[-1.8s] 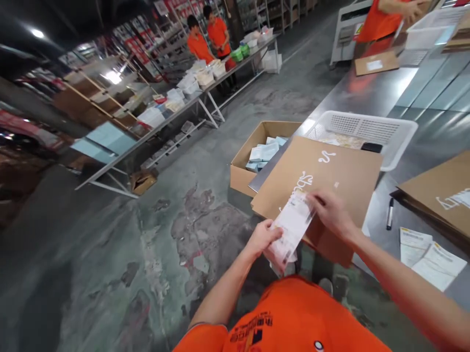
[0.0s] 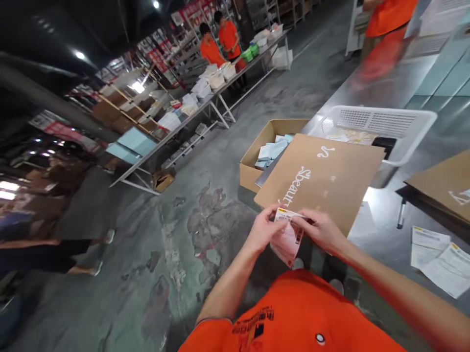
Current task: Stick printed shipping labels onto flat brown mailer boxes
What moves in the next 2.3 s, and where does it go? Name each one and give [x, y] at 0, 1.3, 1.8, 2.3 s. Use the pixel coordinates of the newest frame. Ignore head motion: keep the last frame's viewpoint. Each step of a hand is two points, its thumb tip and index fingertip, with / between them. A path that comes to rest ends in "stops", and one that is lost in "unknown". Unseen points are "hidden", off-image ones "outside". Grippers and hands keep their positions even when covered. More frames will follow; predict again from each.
strip of shipping labels: [287, 238] [283, 221] [303, 244] [284, 238]
flat brown mailer box: [322, 181] [389, 181] outside [417, 186]
white shipping label: [289, 225] [373, 190] outside hidden
left hand: [289, 224]/[286, 215] [281, 227]/[284, 231] [302, 249]/[303, 254] [287, 219]/[278, 226]
right hand: [293, 217]/[298, 228] [441, 229]/[446, 233] [446, 210]/outside [289, 216]/[296, 224]

